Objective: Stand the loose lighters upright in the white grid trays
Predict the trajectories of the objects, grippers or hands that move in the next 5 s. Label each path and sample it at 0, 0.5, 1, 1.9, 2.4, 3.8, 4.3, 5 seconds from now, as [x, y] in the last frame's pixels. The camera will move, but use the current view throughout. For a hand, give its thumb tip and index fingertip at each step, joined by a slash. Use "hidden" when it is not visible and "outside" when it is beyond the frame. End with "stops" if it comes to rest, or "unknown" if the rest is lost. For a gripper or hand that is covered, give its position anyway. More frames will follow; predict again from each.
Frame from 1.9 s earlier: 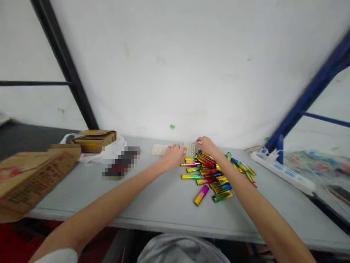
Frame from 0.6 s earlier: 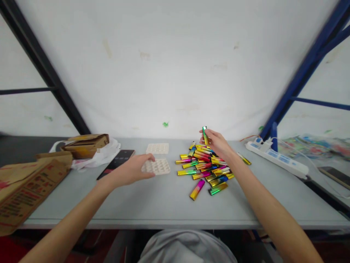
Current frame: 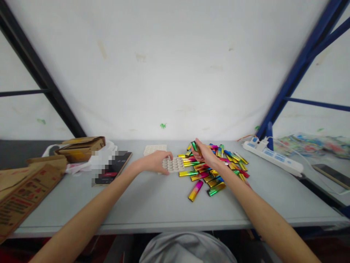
green and gold lighter: [195, 148] [195, 149] [193, 150] [164, 155] [167, 154] stops
blue and gold lighter: hidden hidden hidden hidden [191, 149] [186, 146] [180, 149] [181, 151]
left hand: [168, 174]/[172, 161] [177, 173]/[177, 155] [170, 173]/[167, 158] [170, 174]/[168, 161] [170, 174]/[166, 164] [171, 172]/[167, 163] [174, 172]/[170, 161] [175, 172]/[171, 162]
right hand: [194, 139]/[194, 152] [193, 141]/[197, 153] [191, 142]/[193, 155] [164, 156]/[167, 153] [190, 151]/[188, 147] [181, 145]/[182, 143] [178, 142]/[176, 150] [180, 142]/[178, 155]

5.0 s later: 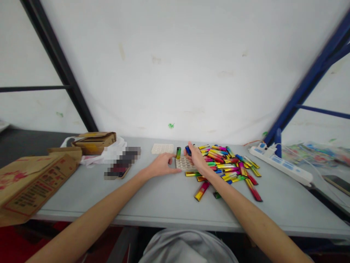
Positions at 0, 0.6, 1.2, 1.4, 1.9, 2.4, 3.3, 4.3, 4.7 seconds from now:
blue and gold lighter: [188, 151] [182, 152] [179, 154] [179, 154] [179, 154] [179, 154] [179, 154] [179, 154] hidden
green and gold lighter: hidden hidden hidden [190, 155] [190, 153] [192, 148] [190, 148] [182, 156] [179, 156]
right hand: [188, 142]/[185, 155] [181, 151]/[181, 151] [181, 150]/[186, 153] [195, 145]/[193, 143] [193, 153]/[194, 153] [193, 145]/[193, 145] [184, 145]/[186, 153] [180, 153]/[185, 158] [179, 158]/[181, 159]

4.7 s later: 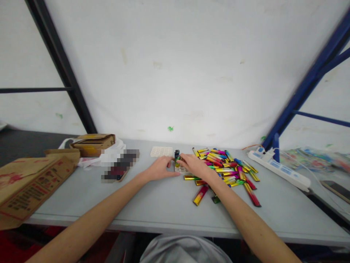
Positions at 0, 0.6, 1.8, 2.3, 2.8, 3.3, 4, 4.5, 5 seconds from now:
silver and gold lighter: [196, 153] [195, 148] [189, 155] [184, 162] [177, 165] stops
green and gold lighter: [193, 178] [193, 178] [193, 178] [193, 178] [193, 178] [192, 177] [195, 159] [197, 156] [195, 159]
right hand: [178, 162]/[179, 163] [193, 150]/[195, 145] [185, 154]/[190, 162] [179, 159]/[185, 165] [177, 164]/[181, 166] [195, 179]/[195, 177] [192, 158]/[193, 160] [191, 153]/[195, 163] [189, 156]/[193, 164]

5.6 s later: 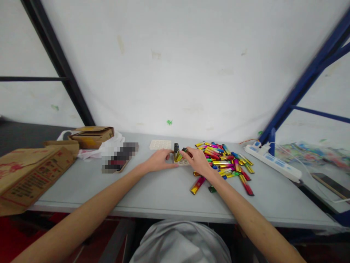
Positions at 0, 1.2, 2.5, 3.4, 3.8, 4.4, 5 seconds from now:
green and gold lighter: [181, 155] [177, 156] [175, 159] stops
red and gold lighter: hidden [204, 146] [190, 143] [192, 147] [191, 145] [183, 150] [181, 151]
right hand: [180, 152]/[187, 159] [201, 146]/[203, 146] [186, 136]/[186, 144] [187, 145]/[192, 152] [185, 143]/[187, 149] [182, 150]/[184, 154] [184, 152]/[184, 149]

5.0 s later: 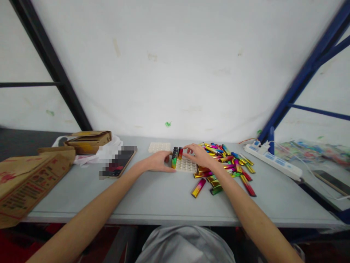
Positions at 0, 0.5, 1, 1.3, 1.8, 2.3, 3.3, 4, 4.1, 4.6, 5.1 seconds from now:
silver and gold lighter: hidden [200, 145] [195, 137] [195, 140] [194, 146] [193, 151] [184, 155] [181, 155] stops
right hand: [184, 154]/[184, 151] [203, 145]/[197, 144] [196, 139]/[194, 138] [196, 139]/[193, 139] [192, 142]/[189, 147] [188, 150]/[195, 158] [183, 153]/[188, 159] [201, 148]/[199, 146] [204, 150]/[201, 147] [199, 146]/[198, 146] [199, 137]/[195, 144]

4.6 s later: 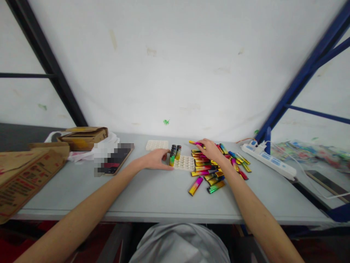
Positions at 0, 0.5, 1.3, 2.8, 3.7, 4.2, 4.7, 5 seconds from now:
magenta and gold lighter: [196, 144] [195, 146] [187, 153] [178, 156] stops
magenta and gold lighter: [196, 186] [196, 186] [196, 186] [196, 186] [195, 171] [191, 142] [195, 146] [196, 150]
right hand: [197, 145]/[196, 144] [197, 136]/[193, 142] [185, 145]/[188, 157] [176, 155]/[181, 156] [195, 177]/[192, 172] [189, 137]/[189, 142] [189, 142]/[193, 152] [189, 148]/[194, 156]

